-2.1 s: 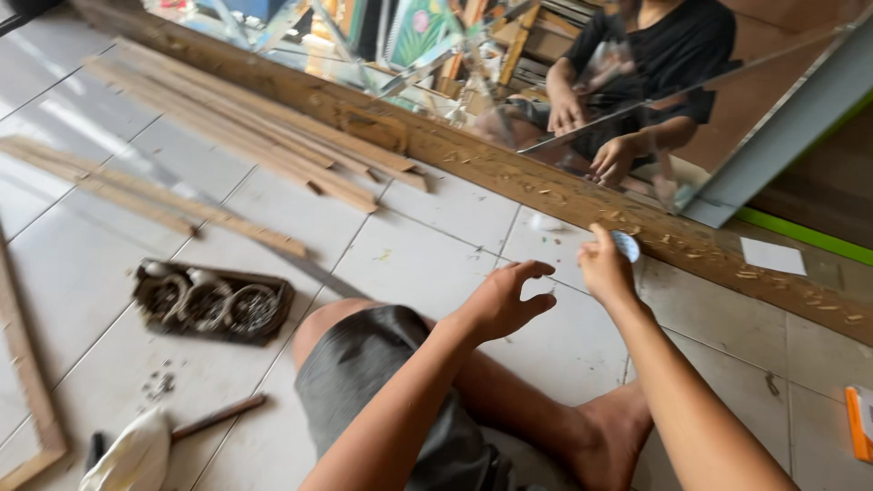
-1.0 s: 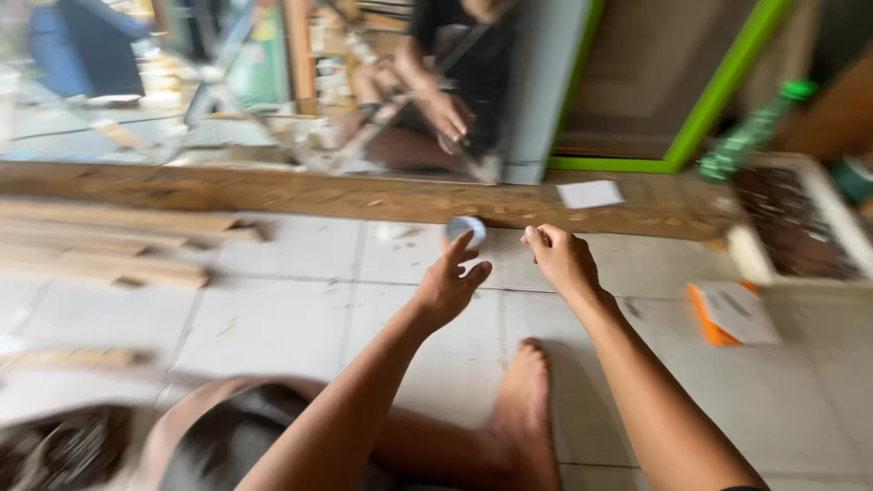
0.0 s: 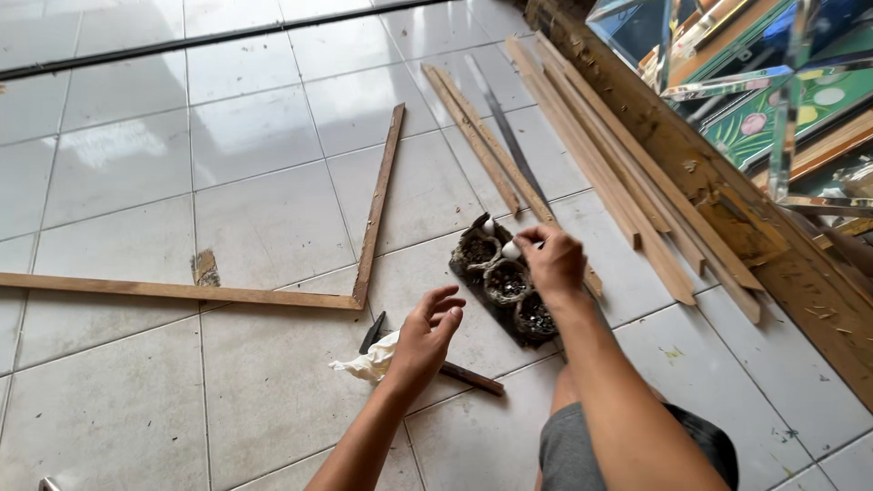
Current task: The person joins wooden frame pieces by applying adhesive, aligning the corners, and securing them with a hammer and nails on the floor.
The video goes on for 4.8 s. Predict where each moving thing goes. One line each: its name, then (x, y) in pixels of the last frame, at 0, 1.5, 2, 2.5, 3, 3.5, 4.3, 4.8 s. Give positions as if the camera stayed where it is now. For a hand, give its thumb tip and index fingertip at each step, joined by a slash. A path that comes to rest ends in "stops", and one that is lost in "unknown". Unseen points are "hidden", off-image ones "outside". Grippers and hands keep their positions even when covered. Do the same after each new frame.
small white glue bottle: (511, 250) (361, 294) (366, 297) (365, 297) (364, 301) (367, 303) (413, 269) (522, 237)
L-shaped wooden frame half: (177, 291) (154, 286) stops
left hand: (458, 309)/(457, 285) (335, 328)/(327, 302) (337, 329)/(327, 301) (337, 329)/(327, 301) (338, 328)/(328, 301) (338, 328)/(328, 302) (344, 320)/(340, 297) (369, 308)/(368, 290)
right hand: (516, 240)/(518, 236) (357, 302)/(367, 300) (363, 303)/(375, 305) (361, 303)/(373, 306) (359, 307)/(369, 309) (360, 308)/(370, 311) (402, 280)/(412, 275) (519, 245)/(524, 235)

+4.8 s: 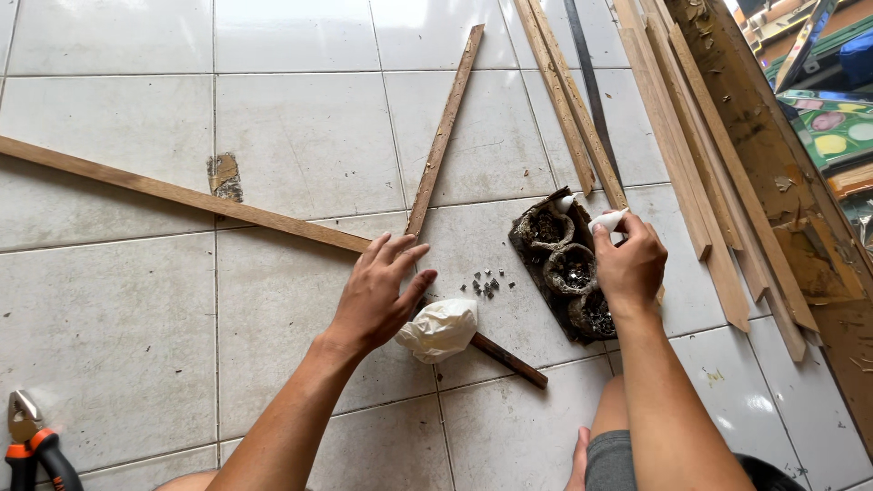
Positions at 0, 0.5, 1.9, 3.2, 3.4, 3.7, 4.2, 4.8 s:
small white glue bottle: (608, 221) (584, 234) stops
crumpled white bag: (441, 329) (441, 329) (404, 226) (412, 191) (403, 211) (437, 185) (213, 332) (213, 332)
L-shaped wooden frame half: (177, 195) (177, 195) (154, 192) (152, 192) (152, 193) (154, 194) (131, 196) (132, 200)
left hand: (435, 270)/(430, 246) (386, 252)/(385, 226) (366, 271)/(372, 243) (364, 271)/(373, 235) (364, 271)/(372, 235) (363, 270)/(373, 235) (360, 236)/(359, 223) (369, 239)/(357, 224)
right hand: (601, 229)/(609, 219) (602, 213)/(632, 197) (387, 256)/(413, 218) (393, 227)/(423, 192) (386, 241)/(413, 205) (406, 206)/(448, 185) (416, 252)/(406, 222) (423, 248)/(419, 229)

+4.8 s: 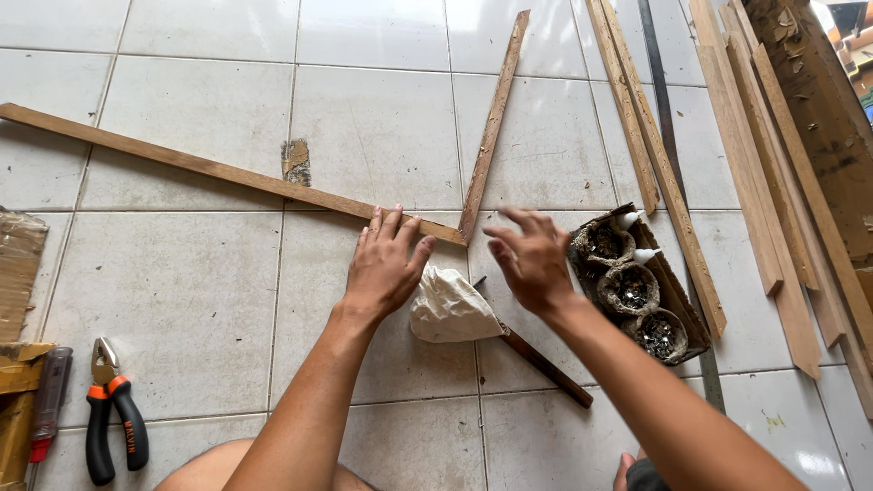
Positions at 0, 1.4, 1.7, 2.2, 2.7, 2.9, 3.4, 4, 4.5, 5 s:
crumpled white bag: (450, 307) (450, 307) (450, 307) (450, 307) (450, 307) (450, 307) (364, 300) (508, 337) stops
L-shaped wooden frame half: (245, 177) (267, 190) stops
long mitred wooden strip: (659, 161) (697, 150) (693, 73) (259, 198) (239, 195) (188, 193) (199, 194) (238, 193) stops
left hand: (430, 238)/(417, 221) (707, 305)/(711, 274) (640, 306)/(645, 264) (417, 285)/(415, 243) (421, 280)/(434, 264) (362, 247)/(369, 218) (170, 197)/(175, 186) (439, 279)/(437, 263) (443, 264)/(434, 270) (446, 263)/(437, 273)
right hand: (481, 251)/(477, 233) (729, 284)/(718, 288) (706, 261)/(673, 266) (452, 273)/(451, 248) (465, 299)/(467, 266) (395, 279)/(395, 248) (355, 273)/(361, 277) (492, 281)/(481, 287) (483, 281)/(482, 297) (485, 278)/(482, 296)

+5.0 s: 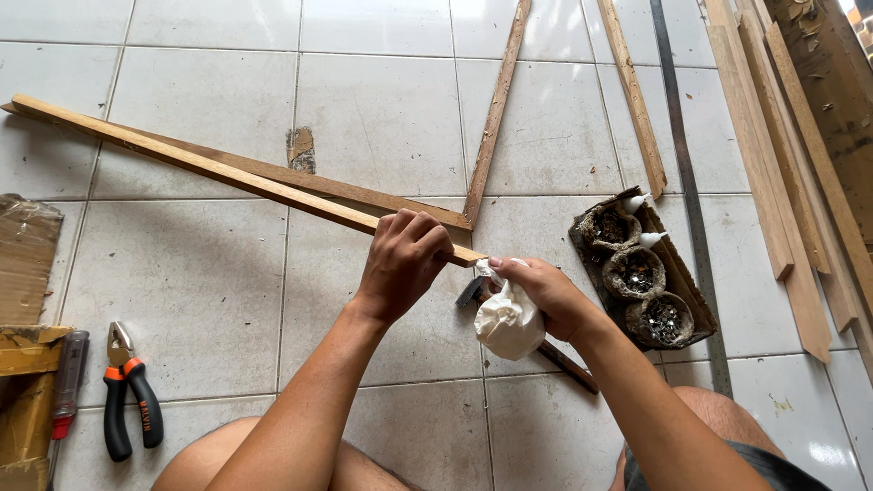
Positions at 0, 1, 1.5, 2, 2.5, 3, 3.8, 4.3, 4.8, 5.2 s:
crumpled white bag: (509, 319) (517, 317) (498, 358) (517, 355) stops
long mitred wooden strip: (248, 180) (255, 173) (253, 175) (253, 212) (272, 238) (272, 238) (272, 238) (251, 232) stops
short mitred wooden strip: (630, 86) (630, 86) (630, 86) (630, 86) (628, 64) (628, 54) (519, 136) (506, 143) (498, 143) (499, 145)
small wooden-handled hammer: (550, 352) (550, 352) (526, 399) (470, 399) stops
left hand: (450, 246)/(440, 256) (452, 256)/(455, 234) (445, 259)/(449, 235) (453, 283)/(454, 266) (482, 252)/(495, 208) (476, 257)/(484, 209) (458, 242)/(435, 201) (457, 283)/(455, 266) stops
right hand: (489, 261)/(486, 279) (496, 262)/(500, 282) (483, 296)/(481, 318) (503, 296)/(514, 293) (654, 158)/(658, 157) (645, 150)/(656, 143) (509, 240)/(518, 225) (486, 255)/(498, 235) (482, 254)/(492, 237) (481, 256)/(491, 243)

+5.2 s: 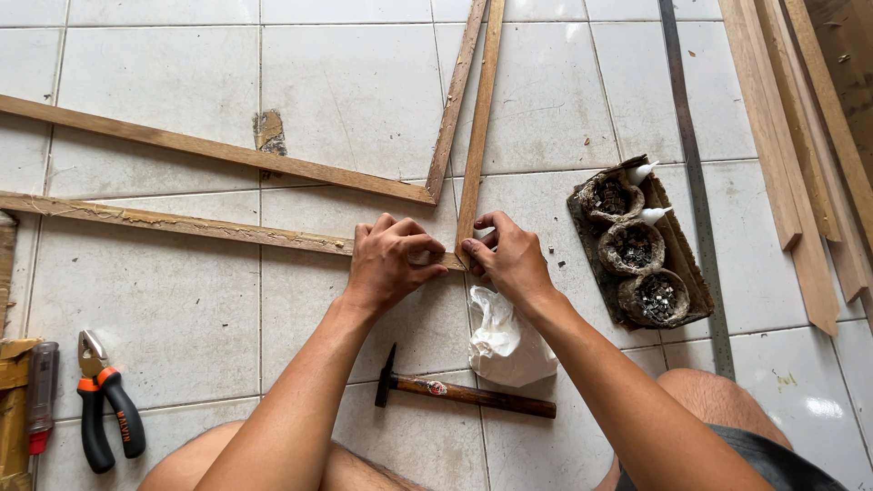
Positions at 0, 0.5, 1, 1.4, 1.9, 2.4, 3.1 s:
long mitred wooden strip: (218, 229) (221, 224) (223, 208) (227, 207) (224, 205) (227, 205) (233, 200)
left hand: (441, 270)/(439, 256) (442, 269)/(436, 260) (443, 269)/(436, 254) (464, 279)/(430, 248) (461, 277)/(431, 248) (463, 273)/(430, 246) (469, 276)/(430, 248)
right hand: (465, 243)/(475, 228) (462, 242)/(467, 201) (458, 245)/(451, 219) (458, 244)/(449, 216) (458, 243)/(448, 215) (458, 247)/(445, 225) (552, 250)/(548, 241)

